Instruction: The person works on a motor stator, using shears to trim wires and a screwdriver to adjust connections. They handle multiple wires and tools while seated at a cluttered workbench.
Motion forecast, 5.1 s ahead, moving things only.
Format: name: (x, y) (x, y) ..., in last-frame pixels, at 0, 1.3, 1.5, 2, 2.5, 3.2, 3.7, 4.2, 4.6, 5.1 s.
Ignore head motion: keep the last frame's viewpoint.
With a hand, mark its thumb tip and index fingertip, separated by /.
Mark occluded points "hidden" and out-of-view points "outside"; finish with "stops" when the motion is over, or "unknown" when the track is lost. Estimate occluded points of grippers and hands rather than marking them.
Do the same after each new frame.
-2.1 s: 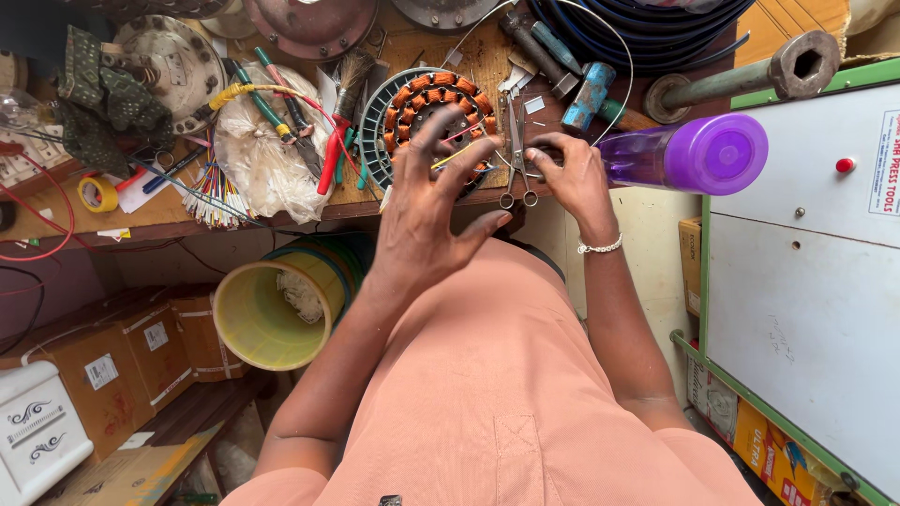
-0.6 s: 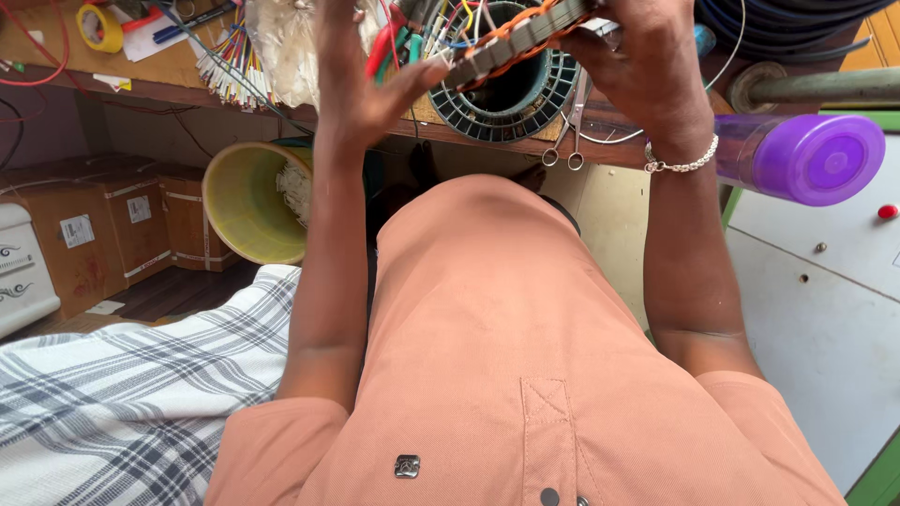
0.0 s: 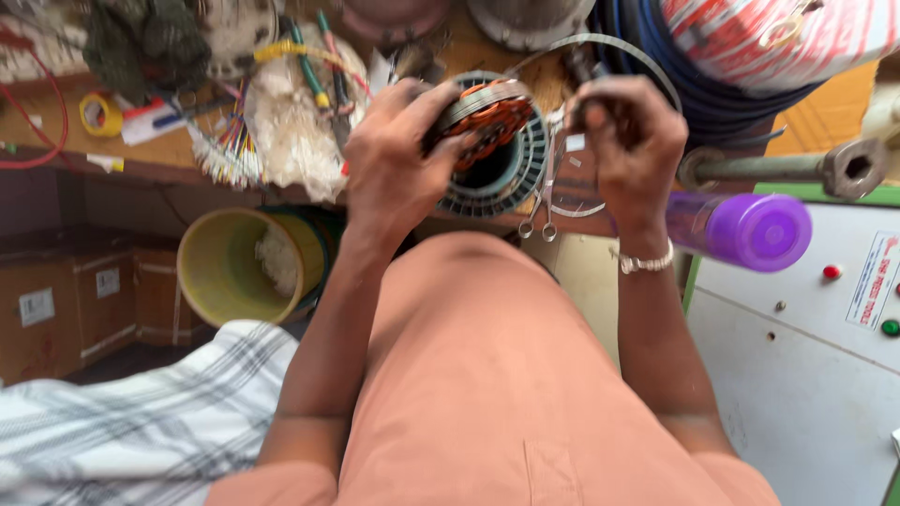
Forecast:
copper-wound motor stator: (481, 119) (363, 117) (381, 110) (416, 129) (432, 142) (440, 149) (458, 132) (453, 145) (438, 155) (443, 160)
short steel shaft: (607, 115) (597, 144) (536, 153) (443, 165) (465, 149) (458, 168) (416, 63) (437, 68) (420, 89) (397, 95)
left hand: (464, 136)/(450, 83) (320, 129)/(275, 66) (347, 117)/(308, 58) (396, 136)/(366, 89) (403, 136)/(374, 96) (423, 154)/(394, 108) (445, 161)/(441, 103) (428, 160)/(428, 87) (402, 184)/(381, 113) (409, 175)/(396, 121)
right hand: (574, 104)/(578, 89) (643, 88)/(602, 101) (523, 170)/(494, 148) (460, 189)/(466, 156) (477, 151)/(506, 127) (478, 199)/(477, 189) (504, 186)/(523, 159) (482, 188)/(494, 128) (477, 182)/(500, 124) (469, 201)/(478, 134)

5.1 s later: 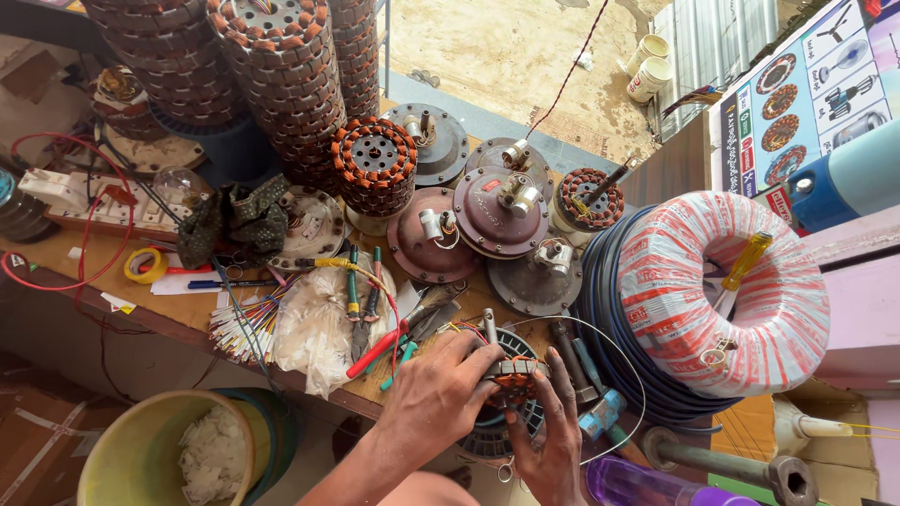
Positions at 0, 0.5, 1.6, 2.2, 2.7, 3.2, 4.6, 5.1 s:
copper-wound motor stator: (512, 379) (523, 375) (521, 375) (515, 369) (533, 366) (537, 361) (545, 383) (519, 360)
short steel shaft: (489, 326) hidden (518, 328) (509, 326) (506, 316) (511, 310) hidden (513, 310)
left hand: (493, 387)/(498, 349) (514, 381)/(522, 339) (495, 381)/(519, 356) (497, 379)/(527, 361) (527, 379)/(550, 334) (522, 375)/(548, 339) (564, 387)/(557, 356) (352, 357)/(345, 319)
right hand: (512, 412)/(537, 366) (516, 409)/(549, 359) (535, 401)/(562, 361) (530, 396)/(546, 365) (534, 398)/(550, 371) (544, 394)/(549, 371) (561, 390)/(561, 385) (603, 417)/(606, 400)

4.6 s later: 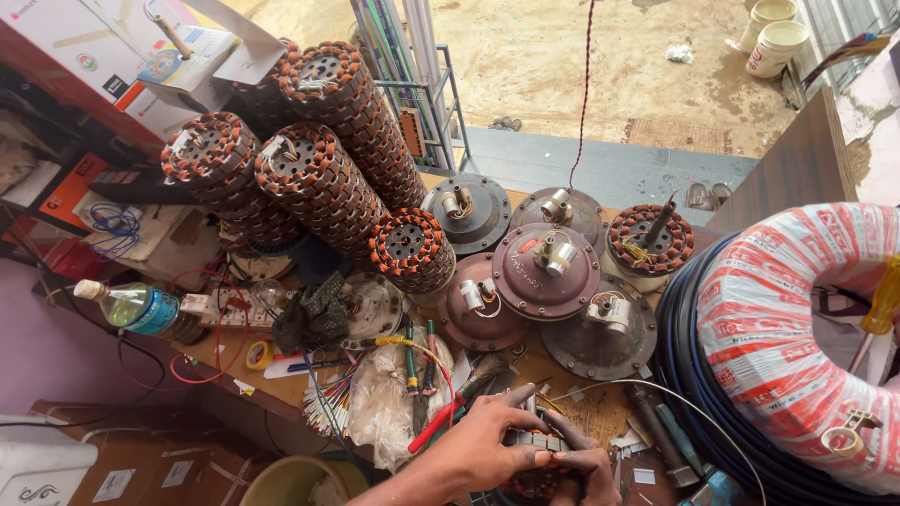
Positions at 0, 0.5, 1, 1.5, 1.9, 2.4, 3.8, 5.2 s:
copper-wound motor stator: (534, 457) (494, 440) stops
left hand: (544, 464)/(546, 427) (343, 435)/(337, 399) (345, 430)/(345, 422) (333, 398)/(333, 390) (356, 402)/(356, 373) (345, 382)/(347, 372) (471, 481)/(483, 477) (502, 491)/(505, 494)
right hand: (566, 461)/(562, 457) (638, 491)/(643, 469) outside outside outside outside outside outside

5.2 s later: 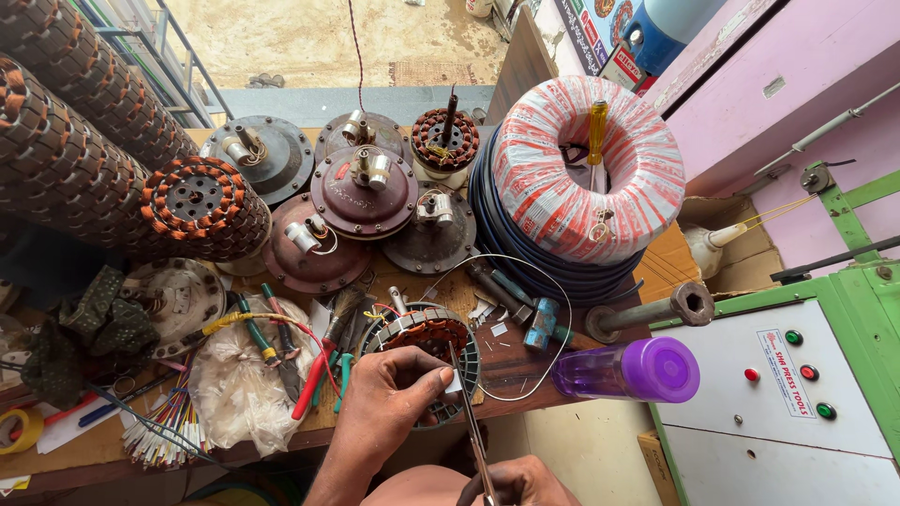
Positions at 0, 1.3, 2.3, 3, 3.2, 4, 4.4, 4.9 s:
steel scissors: (474, 436) (507, 385) (489, 388) (485, 398) stops
small white insulation paper piece: (451, 381) (407, 412) (425, 427) (447, 447) (444, 450) (454, 415) (482, 422) (442, 451)
left hand: (448, 372)/(450, 376) (402, 409)/(410, 391) (420, 432)/(424, 422) (433, 454)/(436, 445) (436, 456)/(439, 450) (443, 434)/(440, 414) (455, 432)/(457, 414) (431, 456)/(430, 446)
right hand: outside/(473, 504) (511, 425)/(534, 417) (494, 387)/(490, 371) (462, 452)/(459, 440) (461, 459)/(457, 448) (465, 410)/(461, 407) (483, 421)/(487, 402) (450, 459)/(449, 445)

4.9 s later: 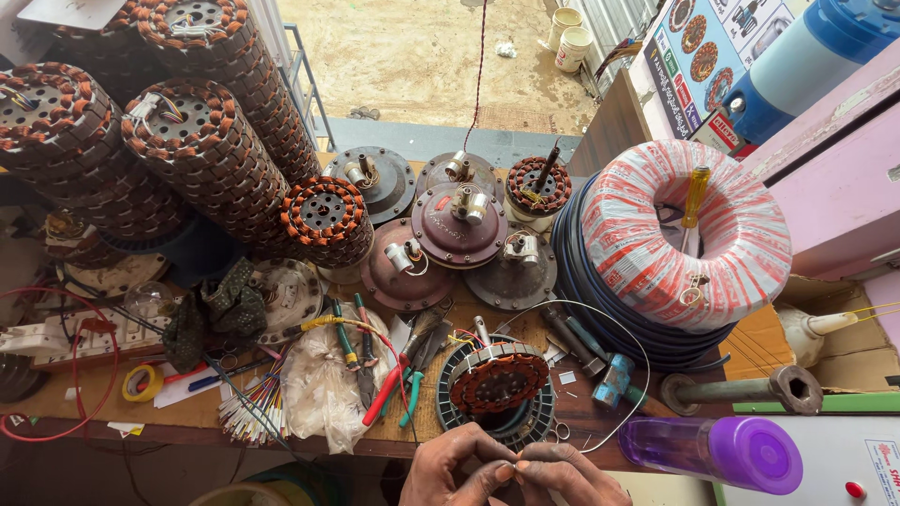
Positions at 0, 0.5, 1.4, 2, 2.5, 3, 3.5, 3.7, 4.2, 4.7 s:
small white insulation paper piece: (516, 465) (515, 478) (500, 462) hidden hidden hidden (427, 475) (469, 504) (522, 461) (550, 462)
left hand: (507, 466)/(505, 457) (506, 477)/(504, 472) (491, 468)/(487, 464) (447, 384)/(440, 368) (389, 451)/(384, 446) (403, 431)/(413, 410) (418, 488)/(430, 471) outside/(471, 501) (454, 380)/(443, 342) (463, 366)/(460, 346)
right hand: (520, 476)/(523, 462) (518, 495)/(521, 473) (509, 463)/(510, 448) (543, 452)/(541, 448) (590, 475)/(587, 469) (584, 482)/(579, 474) outside/(501, 480) outside/(466, 494) (533, 465)/(523, 454) (559, 465)/(546, 454)

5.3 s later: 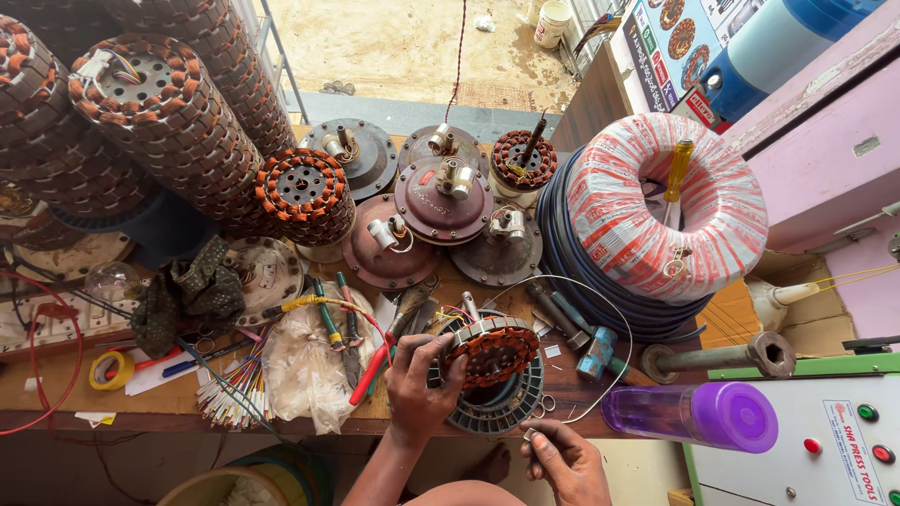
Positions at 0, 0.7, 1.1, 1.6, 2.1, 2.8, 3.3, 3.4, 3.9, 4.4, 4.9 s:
copper-wound motor stator: (489, 353) (490, 353) (486, 356) (486, 356) (498, 354) (498, 347) (498, 348) (501, 349) stops
small white insulation paper piece: (530, 434) (528, 442) (529, 459) (532, 405) (536, 345) (513, 350) (513, 347) (517, 349) (524, 341) (516, 342) hidden
left hand: (461, 354)/(447, 336) (454, 346)/(442, 339) (515, 479)/(519, 438) (512, 484)/(503, 471) (500, 359)/(496, 309) (501, 361)/(510, 320) (504, 355)/(509, 316) (507, 353)/(511, 322) (512, 350)/(517, 320) (507, 356)/(515, 323) (492, 372)/(506, 327)
right hand: (539, 435)/(525, 427) (537, 445)/(525, 434) (542, 453)/(538, 451) (534, 469)/(536, 461) (541, 353)/(542, 339) (524, 350)/(525, 341) (524, 357)/(525, 341) (527, 359)/(528, 342) (534, 359)/(536, 339) (530, 366)/(522, 340) (523, 365)/(516, 343)

